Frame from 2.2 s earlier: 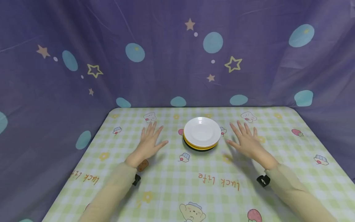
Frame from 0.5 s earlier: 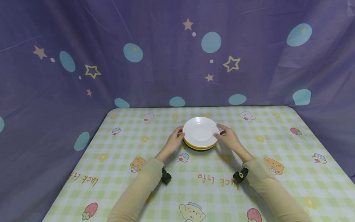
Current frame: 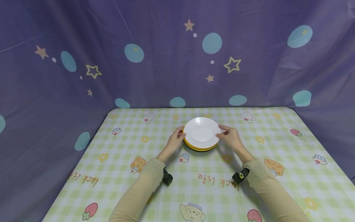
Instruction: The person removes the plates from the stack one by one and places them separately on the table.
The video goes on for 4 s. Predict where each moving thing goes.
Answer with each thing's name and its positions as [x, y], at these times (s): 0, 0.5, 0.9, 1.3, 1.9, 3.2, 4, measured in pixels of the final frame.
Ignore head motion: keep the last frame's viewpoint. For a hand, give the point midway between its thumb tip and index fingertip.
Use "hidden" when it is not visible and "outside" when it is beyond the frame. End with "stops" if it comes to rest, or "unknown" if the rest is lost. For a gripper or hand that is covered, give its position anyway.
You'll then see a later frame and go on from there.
white plate: [202, 132] [203, 132] [205, 133] [209, 132] [220, 129] [241, 134] [242, 137]
right hand: [213, 130] [216, 130] [218, 129] [223, 127] [233, 126] [250, 129] [252, 132]

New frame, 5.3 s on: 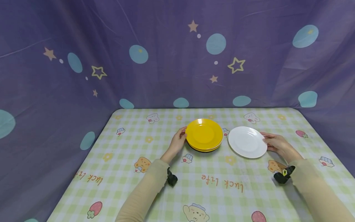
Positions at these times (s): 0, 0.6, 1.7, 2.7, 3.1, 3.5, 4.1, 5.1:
right hand: [258, 136] [259, 137] [256, 131] [231, 127] [222, 128] [218, 128] [216, 130] [218, 131]

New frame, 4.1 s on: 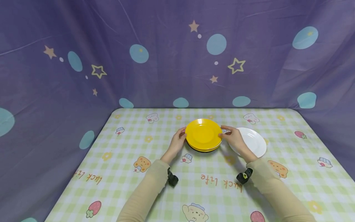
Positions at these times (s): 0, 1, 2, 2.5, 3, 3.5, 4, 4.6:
yellow plate: [204, 134] [205, 133] [208, 135] [209, 135] [211, 134] [217, 134] [223, 134] [232, 133]
right hand: [215, 130] [217, 131] [220, 131] [222, 131] [223, 130] [230, 129] [236, 129] [245, 130]

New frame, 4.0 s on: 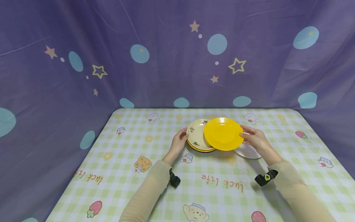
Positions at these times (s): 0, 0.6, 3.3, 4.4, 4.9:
yellow plate: [224, 134] [233, 133] [276, 137] [291, 144] hidden
right hand: [237, 129] [246, 130] [290, 137] [305, 140] unknown

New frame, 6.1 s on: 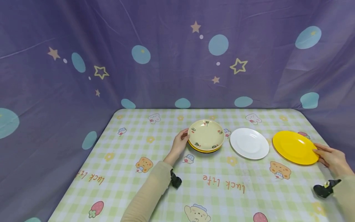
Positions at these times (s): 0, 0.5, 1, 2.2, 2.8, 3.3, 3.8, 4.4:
right hand: [311, 146] [310, 144] [292, 134] [235, 128] [223, 130] [220, 131] stops

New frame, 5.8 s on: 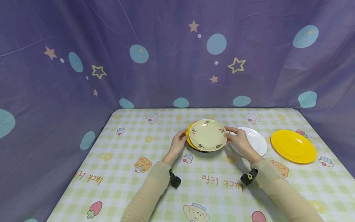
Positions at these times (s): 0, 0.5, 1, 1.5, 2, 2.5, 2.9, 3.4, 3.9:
cream patterned plate: [208, 135] [211, 135] [215, 137] [221, 140] [229, 145] [238, 154] [244, 160] [252, 169] [256, 176]
right hand: [222, 131] [225, 130] [229, 131] [235, 133] [242, 137] [249, 144] [255, 149] [260, 156] [265, 161]

